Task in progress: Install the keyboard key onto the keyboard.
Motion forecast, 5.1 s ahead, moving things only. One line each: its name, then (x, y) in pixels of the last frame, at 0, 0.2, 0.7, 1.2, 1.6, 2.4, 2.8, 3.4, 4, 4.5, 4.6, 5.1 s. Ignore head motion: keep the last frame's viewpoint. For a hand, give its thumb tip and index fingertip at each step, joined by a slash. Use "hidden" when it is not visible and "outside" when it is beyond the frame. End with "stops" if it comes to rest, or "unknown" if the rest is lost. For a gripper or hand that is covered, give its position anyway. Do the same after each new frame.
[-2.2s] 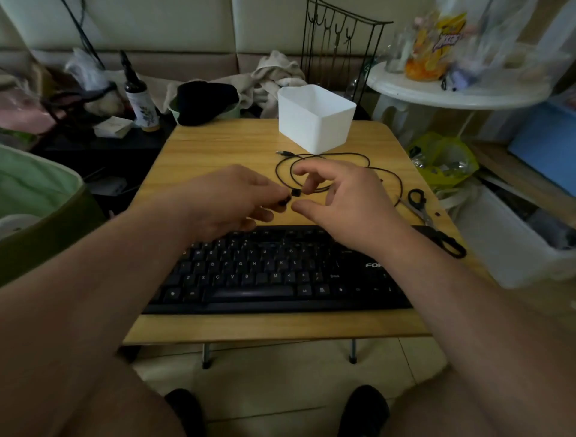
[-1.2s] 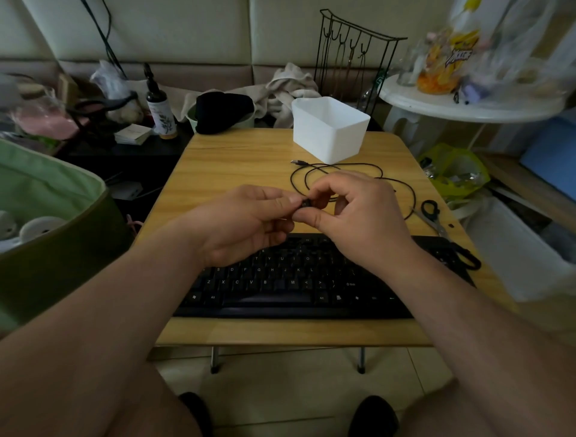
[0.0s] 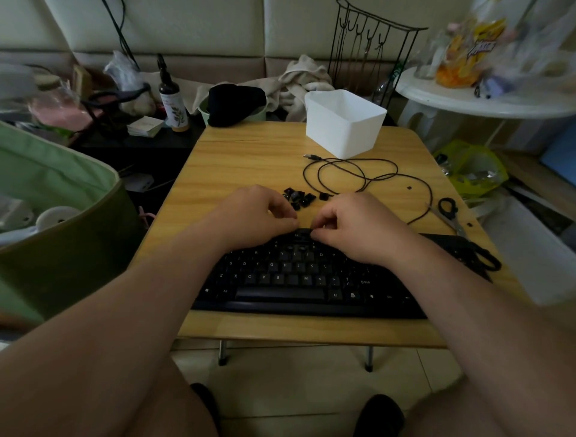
black keycap: hidden hidden hidden hidden hidden (313, 193) (318, 198) (322, 194) (298, 203) (311, 231) (306, 239) (301, 242)
left hand: (299, 220)/(296, 219) (304, 227)/(300, 228) (303, 230)/(300, 233) (297, 213)/(295, 212) (286, 201)/(290, 196) (321, 200)/(311, 193) (322, 207)/(315, 193) (306, 205)/(315, 183) (291, 200)/(296, 203) (288, 211)/(284, 210) (294, 225)/(287, 222) (301, 239)/(296, 237)
right hand: (310, 231)/(310, 231) (306, 232)/(305, 232) (307, 238)/(309, 238) (311, 223)/(314, 224) (338, 205)/(337, 208) (319, 194)/(316, 188) (320, 205)/(316, 189) (324, 202)/(322, 185) (298, 211)/(290, 202) (308, 237)/(310, 229) (302, 248)/(306, 240) (300, 248)/(300, 243)

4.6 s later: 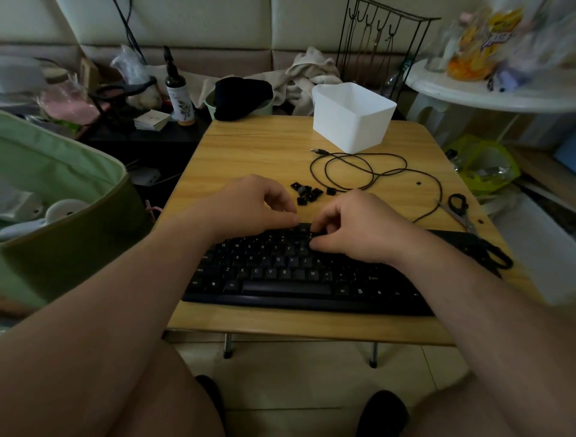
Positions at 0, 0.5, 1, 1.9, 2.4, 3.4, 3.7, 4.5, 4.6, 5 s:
black keycap: hidden hidden hidden hidden (322, 190) (321, 191) (318, 192) (337, 229) (338, 231) (343, 189)
left hand: (301, 220)/(294, 217) (308, 234)/(303, 231) (305, 238)/(300, 231) (307, 203)/(305, 194) (319, 179)/(322, 194) (310, 188)/(319, 196) (309, 191)/(318, 196) (303, 201)/(310, 197) (303, 203)/(310, 199) (332, 192)/(340, 189)
right hand: (309, 243)/(313, 235) (307, 243)/(307, 238) (307, 239)/(310, 244) (338, 209)/(338, 214) (321, 203)/(320, 177) (310, 201)/(323, 189) (310, 204)/(320, 189) (338, 235)/(331, 223) (338, 238)/(331, 224) (337, 199)/(346, 191)

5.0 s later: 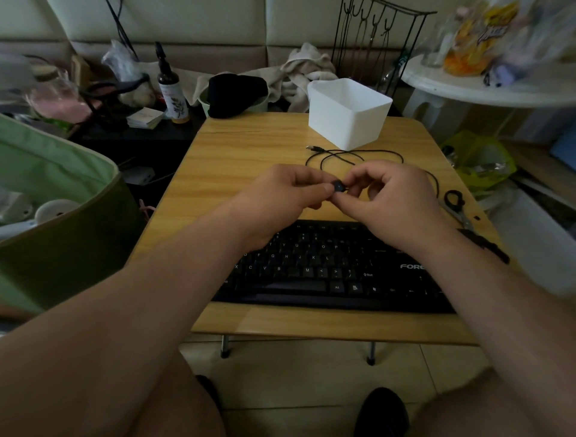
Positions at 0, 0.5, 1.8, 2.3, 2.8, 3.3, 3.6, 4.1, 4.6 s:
black keycap: (338, 187) (327, 195) (327, 235) stops
left hand: (327, 190)/(336, 187) (326, 190)/(331, 177) (327, 231)/(324, 214) (330, 236)/(325, 217) (332, 232)/(326, 215) (328, 231)/(325, 216) (323, 228)/(325, 215) (322, 227)/(323, 215) (329, 230)/(326, 213)
right hand: (332, 197)/(342, 188) (331, 206)/(323, 189) (328, 241)/(329, 232) (331, 235)/(329, 232) (332, 234)/(328, 235) (331, 234)/(325, 233) (331, 238)/(323, 230) (324, 236)/(331, 235) (329, 232)/(329, 235)

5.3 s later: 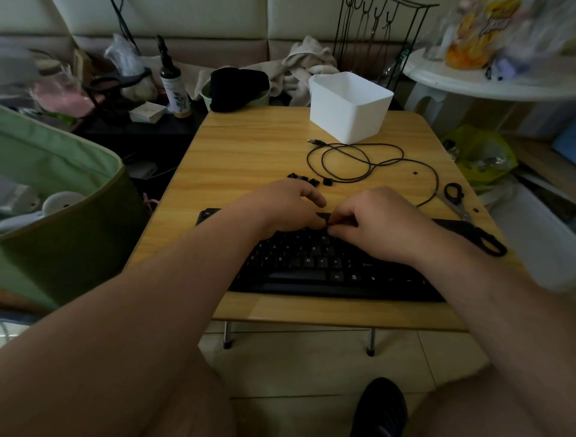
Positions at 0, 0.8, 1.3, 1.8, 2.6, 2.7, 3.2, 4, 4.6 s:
black keycap: (328, 224) (343, 203) (339, 197) (338, 225) (329, 228) (328, 229) (330, 229) hidden hidden
left hand: (325, 223)/(327, 204) (339, 207)/(337, 205) (333, 202)/(332, 200) (322, 212)/(321, 206) (330, 227)/(324, 208) (330, 226)/(324, 209) (334, 223)/(325, 207) (313, 192)/(317, 172) (322, 189)/(319, 186)
right hand: (328, 227)/(329, 228) (347, 204)/(345, 201) (340, 205)/(340, 197) (333, 232)/(333, 225) (328, 234)/(331, 226) (328, 235)/(330, 225) (332, 234)/(334, 226) (347, 193)/(344, 194) (343, 193)/(340, 187)

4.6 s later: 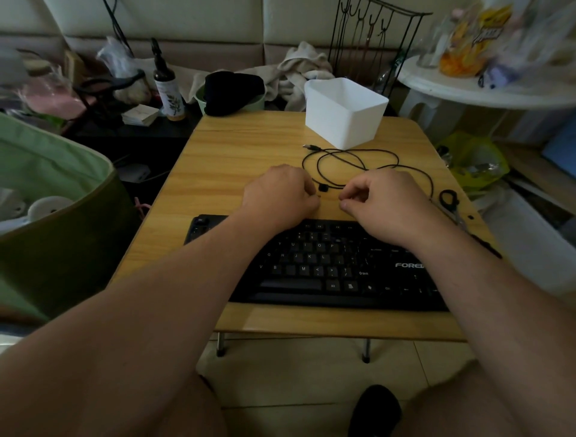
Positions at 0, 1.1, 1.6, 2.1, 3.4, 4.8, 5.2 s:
black keycap: hidden (327, 202) (334, 196) (335, 213) (338, 234) (345, 222) (354, 235)
left hand: (318, 196)/(314, 192) (319, 190)/(321, 207) (323, 200)/(329, 199) (326, 209)/(334, 210) (337, 229)/(329, 225) (317, 212)/(324, 210) (341, 225)/(343, 219)
right hand: (338, 199)/(336, 194) (327, 213)/(326, 199) (326, 212)/(331, 193) (333, 221)/(327, 208) (338, 237)/(338, 235) (342, 230)/(344, 224) (352, 247)/(353, 233)

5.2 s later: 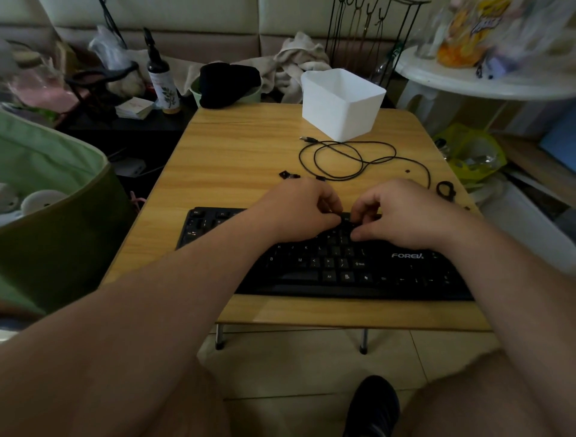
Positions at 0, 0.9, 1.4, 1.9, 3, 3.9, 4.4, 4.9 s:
black keycap: hidden hidden hidden (321, 228) (319, 227) (336, 207) (337, 222) (334, 226)
left hand: (338, 216)/(340, 211) (348, 225)/(341, 212) (320, 206)/(331, 201) (311, 225)/(321, 204) (312, 225)/(320, 202) (332, 199)/(328, 212) (333, 214)/(323, 214) (335, 223)/(324, 218)
right hand: (349, 238)/(350, 225) (345, 238)/(349, 230) (342, 220)/(343, 220) (319, 233)/(326, 230) (319, 227)/(322, 223) (332, 215)/(335, 205) (335, 231)/(336, 224) (334, 227)/(338, 224)

